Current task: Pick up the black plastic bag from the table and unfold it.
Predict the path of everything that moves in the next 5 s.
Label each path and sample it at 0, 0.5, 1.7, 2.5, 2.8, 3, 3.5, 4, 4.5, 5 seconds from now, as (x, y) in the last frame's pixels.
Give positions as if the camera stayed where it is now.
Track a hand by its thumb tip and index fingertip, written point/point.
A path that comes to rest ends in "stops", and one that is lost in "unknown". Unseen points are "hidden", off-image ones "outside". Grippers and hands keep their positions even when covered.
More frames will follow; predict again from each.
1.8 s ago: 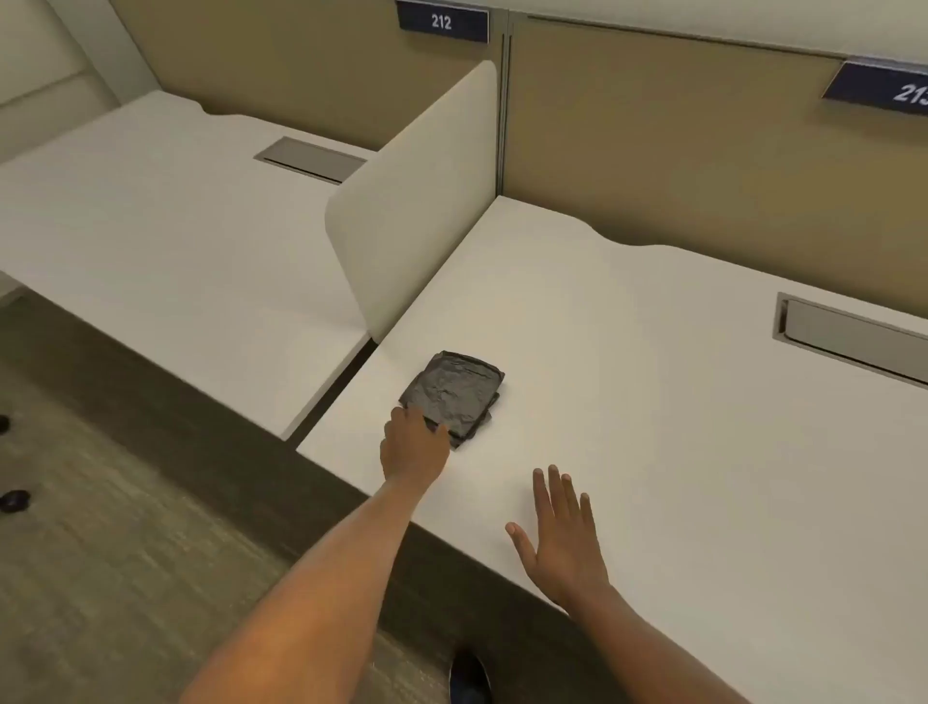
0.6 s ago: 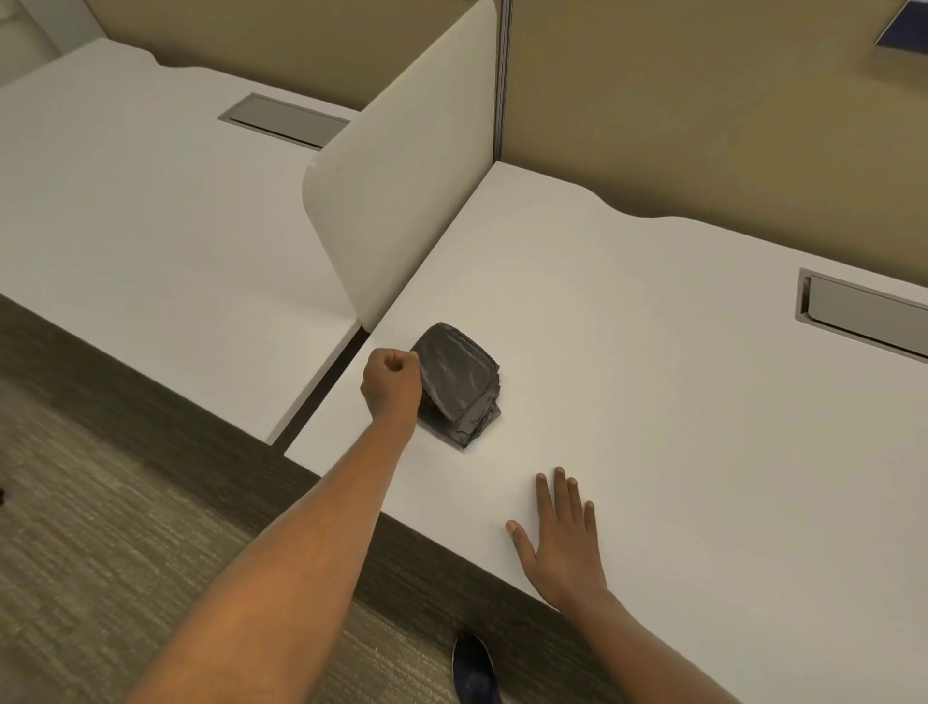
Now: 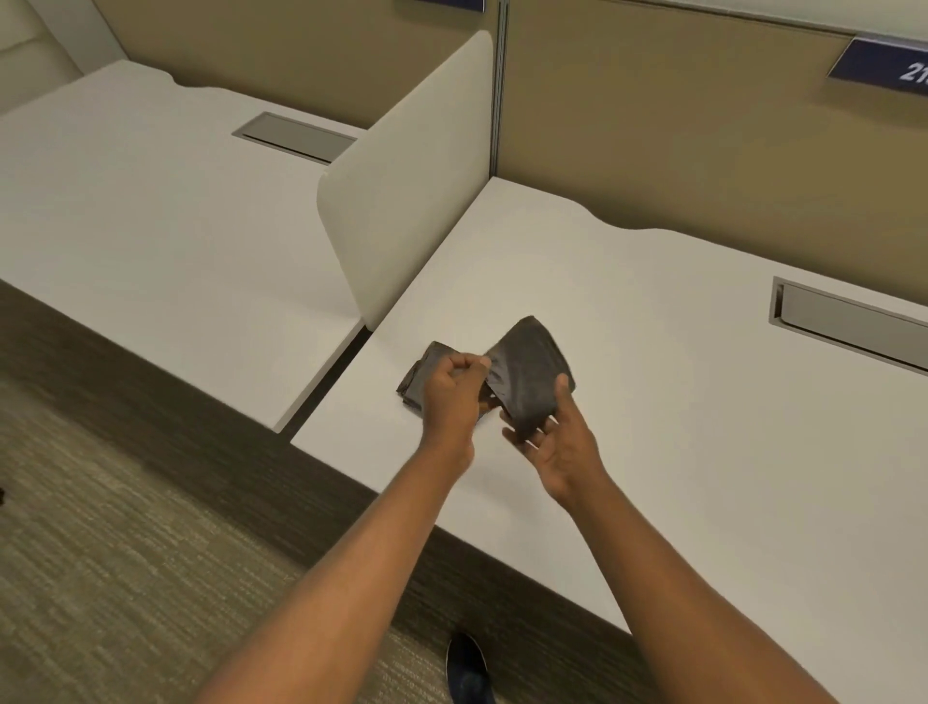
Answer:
black plastic bag: (528, 372) (574, 472) outside outside outside outside outside outside outside outside
left hand: (485, 363)/(482, 364) (546, 539)/(547, 460) outside outside outside outside outside outside outside unknown
right hand: (550, 380)/(529, 393) (570, 478)/(576, 467) outside outside outside unknown

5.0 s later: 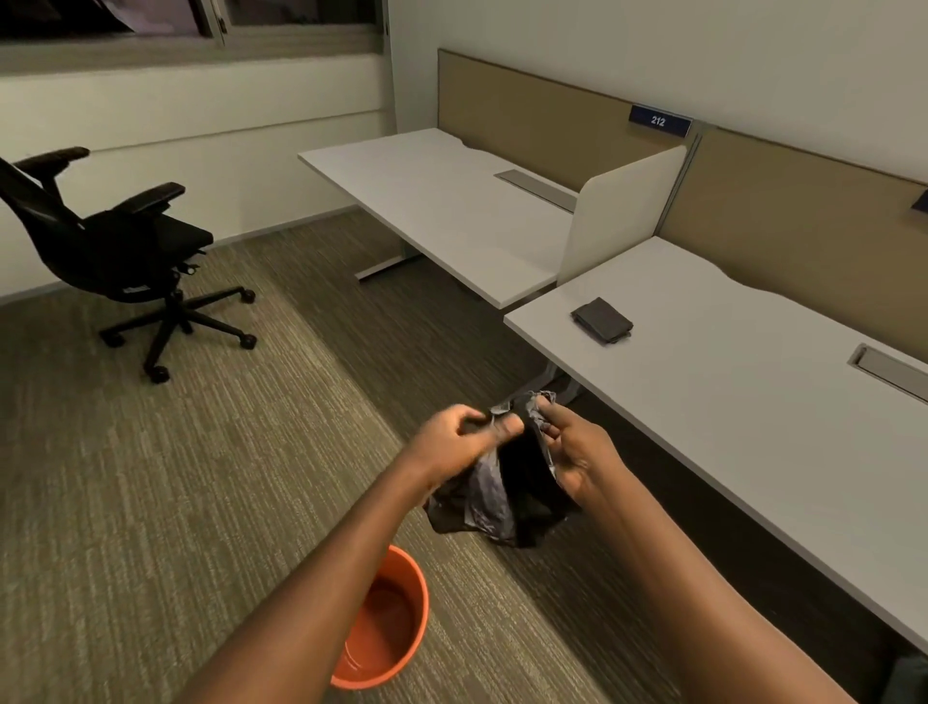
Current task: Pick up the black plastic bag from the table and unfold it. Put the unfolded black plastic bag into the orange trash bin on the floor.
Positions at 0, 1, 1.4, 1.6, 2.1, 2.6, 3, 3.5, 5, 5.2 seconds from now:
black plastic bag: (503, 482) (454, 431) (457, 418) (472, 427) (486, 433) (482, 455) (477, 404) (472, 448) (467, 553) (457, 556)
left hand: (516, 420)/(495, 428) (414, 333)/(449, 345) (427, 351)/(355, 283) (469, 377)/(459, 289) (460, 311)/(474, 330) (410, 340)/(412, 360) (358, 270)/(374, 284) (400, 485)/(395, 499) (338, 504)/(358, 495) (351, 518)/(371, 531)
right hand: (528, 405)/(519, 408) (483, 439)/(483, 430) (550, 357)/(542, 370) (558, 346)/(541, 359) (448, 437)/(520, 353) (539, 397)/(539, 410) (592, 320)/(570, 315) (547, 482)/(546, 487) (539, 474)/(521, 483) (543, 464)/(531, 483)

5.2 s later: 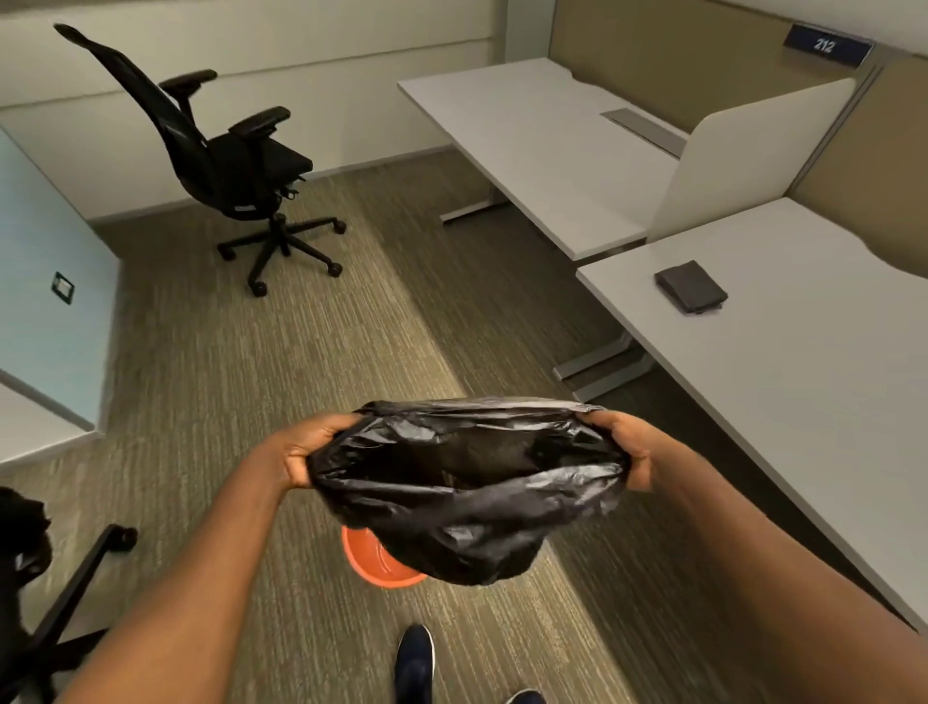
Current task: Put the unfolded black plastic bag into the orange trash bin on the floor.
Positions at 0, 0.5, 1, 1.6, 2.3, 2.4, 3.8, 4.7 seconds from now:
black plastic bag: (468, 486) (521, 500) (533, 478) (512, 505) (401, 393) (369, 375) (387, 512) (399, 500)
left hand: (373, 429)/(389, 443) (496, 449)/(480, 390) (486, 389)/(497, 393) (419, 426)/(432, 423) (304, 322)/(315, 341) (268, 313)/(287, 322) (343, 484)/(352, 485) (355, 468)/(352, 479)
right hand: (577, 419)/(561, 437) (553, 399)/(528, 414) (563, 387)/(614, 353) (600, 422)/(591, 438) (496, 334)/(491, 334) (453, 335)/(456, 319) (426, 476)/(419, 477) (435, 454)/(439, 466)

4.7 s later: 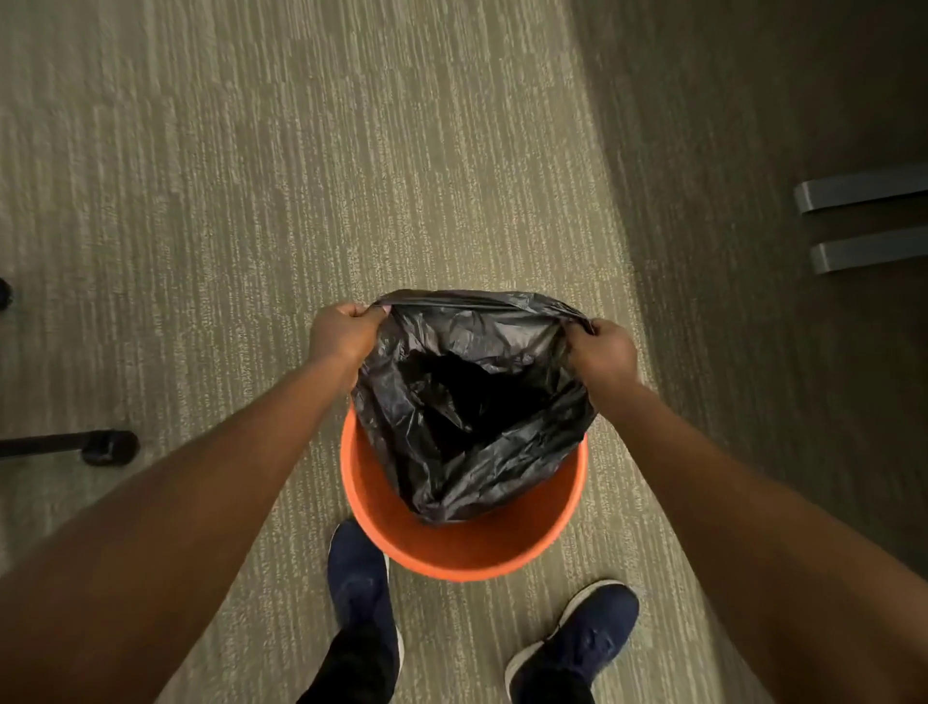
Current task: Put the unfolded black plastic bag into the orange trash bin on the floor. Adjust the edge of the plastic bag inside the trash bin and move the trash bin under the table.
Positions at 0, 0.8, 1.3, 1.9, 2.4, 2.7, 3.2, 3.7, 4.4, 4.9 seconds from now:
black plastic bag: (471, 399) (460, 426) (465, 438) (458, 452) (463, 446) (462, 439) (462, 441) (464, 440) (475, 436) (478, 438)
orange trash bin: (464, 530) (464, 530) (464, 530) (464, 530) (464, 530) (464, 530) (451, 455) (454, 450) (436, 449) (430, 452)
left hand: (388, 305)/(379, 326) (348, 429)/(356, 448) (364, 533)/(365, 525) (367, 556)/(365, 543) (377, 547)/(377, 521) (360, 512)/(370, 495) (340, 447)/(356, 447) (351, 464)/(367, 458) (327, 419)/(369, 439) (350, 435)/(356, 473)
right hand: (568, 322)/(568, 347) (590, 450)/(580, 454) (562, 532)/(553, 529) (538, 563)/(529, 541) (514, 567)/(500, 550) (514, 558)/(501, 538) (586, 438)/(559, 455) (562, 427)/(586, 413) (405, 455)/(418, 426) (422, 454)/(433, 428)

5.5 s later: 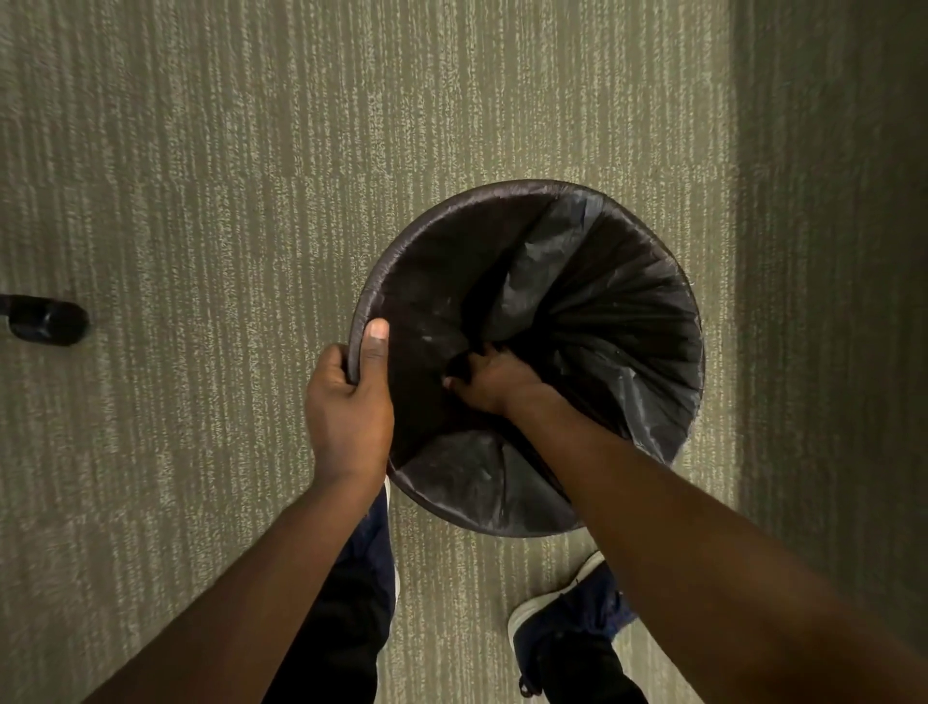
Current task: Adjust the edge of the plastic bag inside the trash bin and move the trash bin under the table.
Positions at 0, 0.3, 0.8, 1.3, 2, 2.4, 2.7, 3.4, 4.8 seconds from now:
black plastic bag: (534, 354) (524, 357) (522, 360) (549, 331) outside outside outside outside outside
orange trash bin: (528, 359) (524, 360) (519, 360) (539, 335) outside outside outside outside outside
left hand: (376, 325)/(369, 384) (376, 326)/(367, 386) (376, 321)/(382, 375) (380, 394)/(397, 377) outside outside outside outside outside
right hand: (448, 378)/(468, 356) (515, 415)/(536, 373) (589, 415)/(636, 328) (652, 386)/(649, 391) outside outside outside outside outside

